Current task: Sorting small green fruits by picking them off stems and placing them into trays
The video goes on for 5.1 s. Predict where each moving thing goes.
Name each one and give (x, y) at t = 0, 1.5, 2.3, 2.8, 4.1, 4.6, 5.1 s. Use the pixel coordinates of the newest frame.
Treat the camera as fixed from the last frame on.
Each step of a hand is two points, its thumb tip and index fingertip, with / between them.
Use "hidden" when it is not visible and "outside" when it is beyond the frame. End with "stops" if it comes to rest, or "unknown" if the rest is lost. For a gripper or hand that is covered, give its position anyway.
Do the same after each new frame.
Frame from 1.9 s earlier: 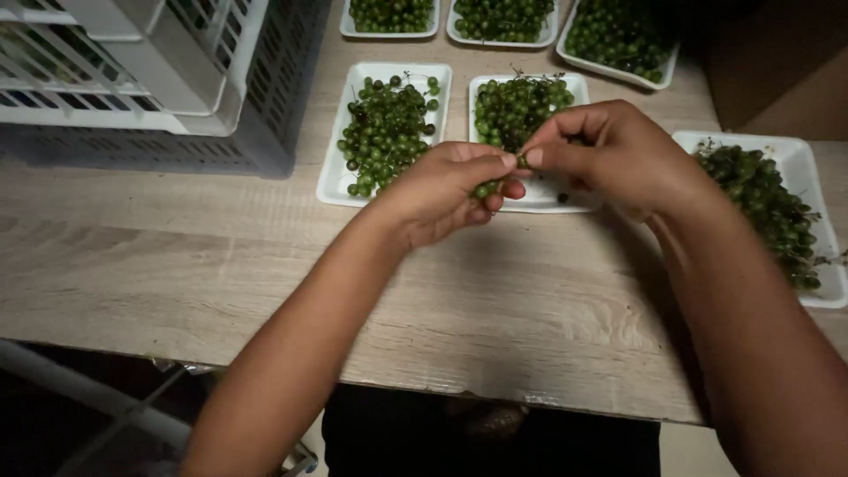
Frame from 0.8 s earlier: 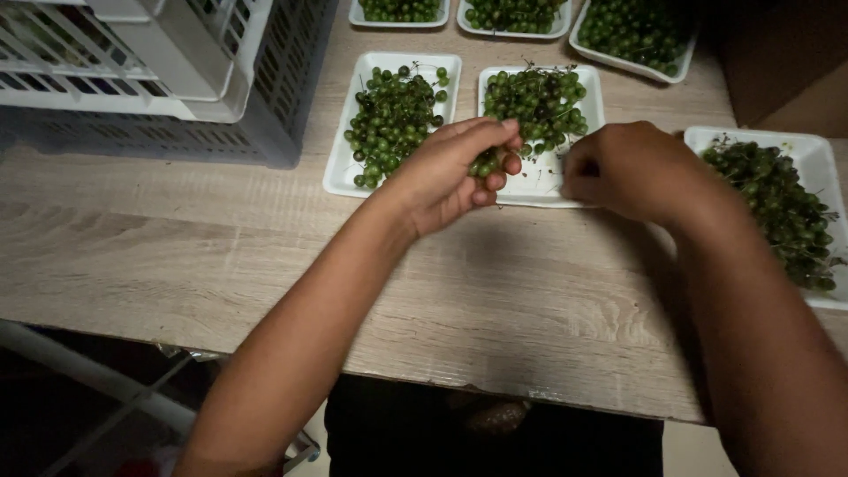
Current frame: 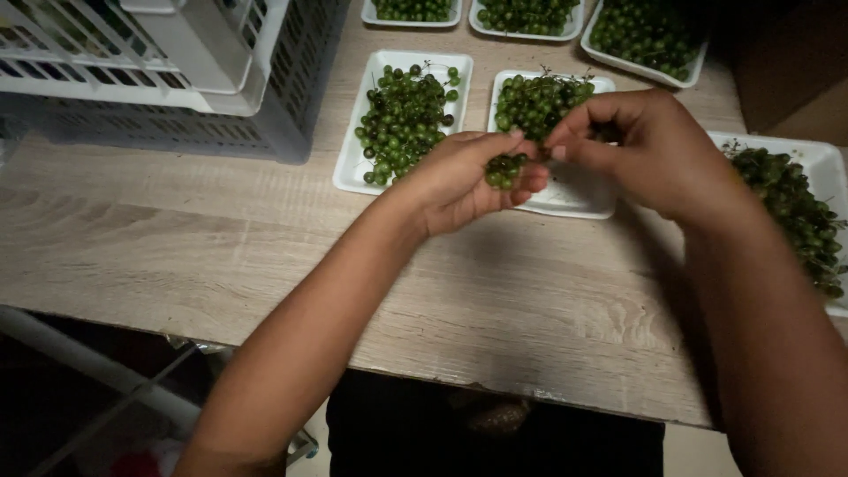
left hand: (521, 137)/(542, 151) (359, 32)/(396, 19) (425, 45)/(443, 41) (417, 47)/(433, 44) (505, 121)/(511, 137) (514, 114)/(534, 130) (509, 109)/(534, 130)
right hand: (555, 150)/(547, 146) (619, 132)/(580, 112) (831, 123)/(839, 142) (787, 50)/(799, 76) (604, 128)/(585, 123) (567, 123)/(567, 116) (569, 153)/(574, 153)

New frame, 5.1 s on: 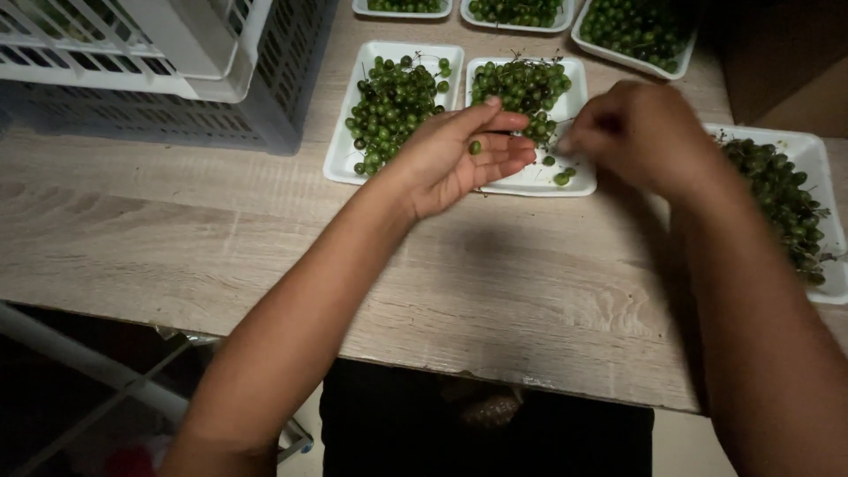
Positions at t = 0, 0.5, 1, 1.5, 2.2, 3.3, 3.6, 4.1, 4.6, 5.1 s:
handful of green berries: (474, 147) (478, 149) (493, 159) (488, 150) (490, 155) hidden hidden (478, 135) stops
small sprig of green berries: (564, 176) (564, 176) (564, 176) (564, 176) (544, 147) (541, 138) (537, 131) hidden hidden hidden
left hand: (499, 102)/(525, 123) (506, 106)/(529, 128) (510, 112)/(536, 142) (505, 101)/(535, 127) (515, 118)/(533, 136) (531, 139)/(535, 135) (521, 134)/(524, 124) (493, 98)/(511, 110) stops
right hand: (559, 146)/(564, 146) (559, 126)/(550, 122) (542, 138)/(534, 138) (578, 183)/(561, 163) (568, 133)/(561, 130) (549, 136)/(541, 128) (556, 127)/(547, 120) (587, 137)/(559, 119) (583, 129)/(565, 123) (566, 151)/(561, 128)

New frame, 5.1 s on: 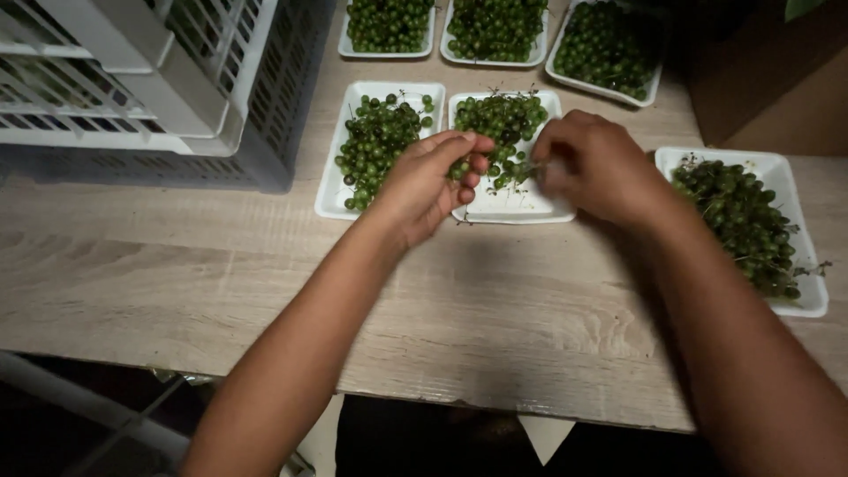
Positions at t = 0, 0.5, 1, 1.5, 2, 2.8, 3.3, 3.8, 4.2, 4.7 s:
handful of green berries: (458, 168) (470, 180) (484, 186) (471, 176) (466, 170) (479, 186) (466, 171) (453, 170) (454, 173) (465, 183)
left hand: (470, 137)/(488, 143) (481, 143)/(501, 154) (473, 120)/(522, 160) (476, 142)/(502, 150) (464, 130)/(492, 143) (484, 142)/(511, 163) (472, 147)/(493, 146) (457, 127)/(484, 154) (459, 128)/(484, 153) (473, 135)/(501, 161)
right hand: (546, 181)/(540, 159) (529, 175)/(524, 151) (508, 174)/(507, 155) (549, 129)/(545, 124) (554, 164)/(550, 150) (516, 170)/(511, 152) (544, 163)/(520, 164) (538, 188)/(526, 176) (523, 199)/(514, 189) (521, 181)/(517, 166)

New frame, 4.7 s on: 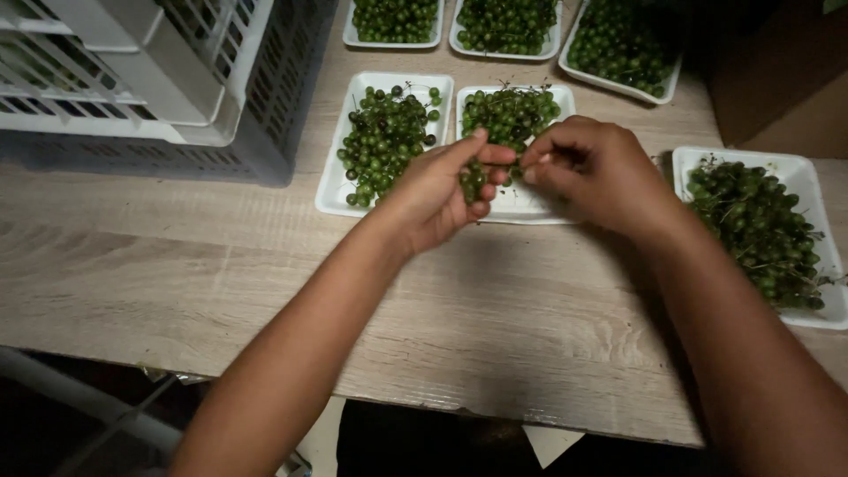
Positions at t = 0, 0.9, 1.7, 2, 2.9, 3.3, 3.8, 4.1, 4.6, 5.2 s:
handful of green berries: (472, 180) (450, 154) (437, 148) (430, 144) (470, 175) (447, 154) (446, 155) (443, 159) (451, 162) (480, 181)
left hand: (482, 130)/(511, 158) (466, 126)/(488, 125) (451, 112)/(473, 114) (439, 92)/(454, 96) (473, 121)/(504, 141) (456, 121)/(482, 122) (459, 119)/(487, 121) (461, 122)/(486, 124) (467, 126)/(491, 131) (488, 131)/(512, 164)
right hand: (530, 179)/(527, 164) (591, 146)/(582, 150) (757, 90)/(768, 106) (446, 221)/(461, 227) (483, 173)/(481, 165) (532, 167)/(504, 158) (528, 187)/(508, 176) (520, 198)/(514, 187) (518, 200)/(513, 186) (515, 164)/(514, 158)

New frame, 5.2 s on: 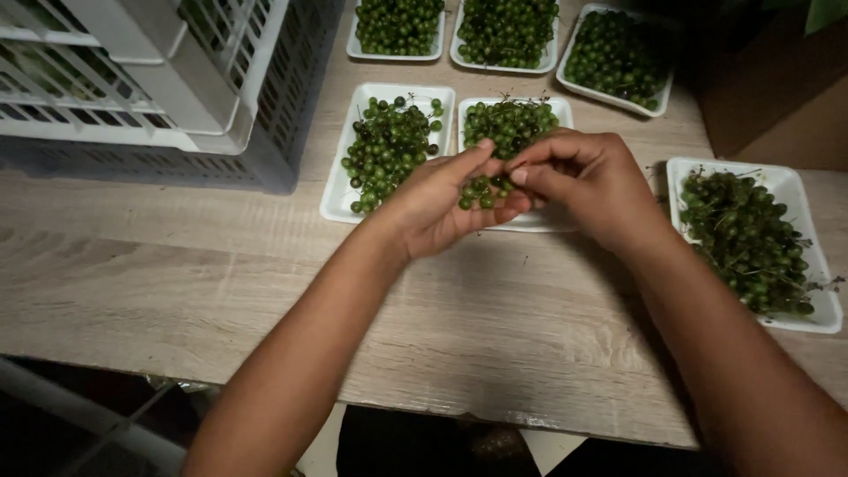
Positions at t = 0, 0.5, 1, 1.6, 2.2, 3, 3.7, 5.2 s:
handful of green berries: (482, 191) (482, 194) (472, 201) (484, 184) (469, 179) (457, 153) (456, 159) (462, 170)
left hand: (490, 142)/(513, 174) (503, 163)/(509, 175) (512, 171)/(512, 170) (500, 155)/(504, 164) (488, 146)/(498, 160) (460, 118)/(479, 145) (460, 119)/(481, 145) (461, 133)/(487, 145)
right hand: (516, 175)/(515, 169) (528, 159)/(523, 149) (515, 157)/(518, 147) (569, 161)/(558, 137) (723, 114)/(732, 132) (541, 189)/(506, 184) (522, 187)/(513, 175) (518, 215)/(511, 210)

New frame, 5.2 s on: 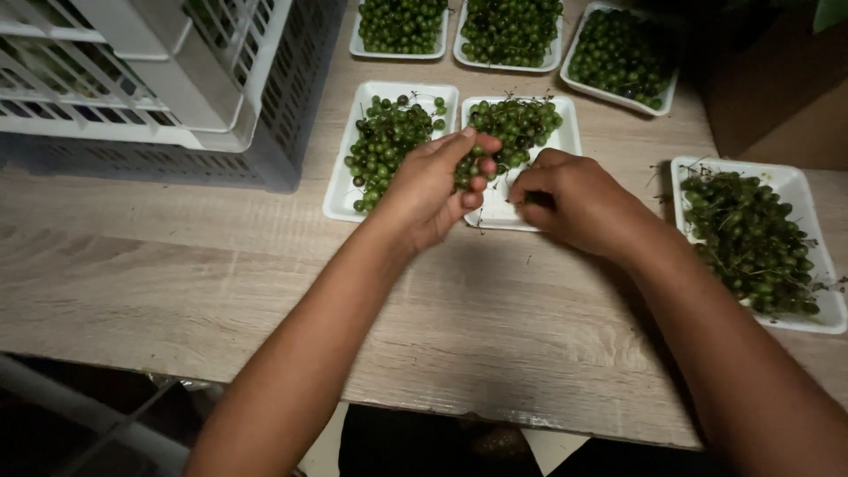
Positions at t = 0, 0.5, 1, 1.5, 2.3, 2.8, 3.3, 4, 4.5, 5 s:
handful of green berries: (468, 168) (487, 189) (463, 164) (468, 169) (466, 166) (468, 168) (468, 170) (469, 171) (468, 171) (488, 181)
left hand: (467, 131)/(493, 144) (491, 127)/(519, 167) (458, 127)/(487, 141) (467, 132)/(494, 145) (478, 141)/(494, 131) (478, 142)/(495, 133) (482, 143)/(496, 134) (481, 146)/(497, 136) (469, 136)/(498, 142) (491, 146)/(513, 166)
right hand: (523, 214)/(516, 209) (521, 175)/(512, 158) (550, 157)/(529, 147) (542, 189)/(533, 183) (554, 154)/(526, 140) (562, 150)/(543, 144) (569, 162)/(545, 152) (555, 190)/(545, 188) (530, 213)/(530, 199) (517, 172)/(516, 160)

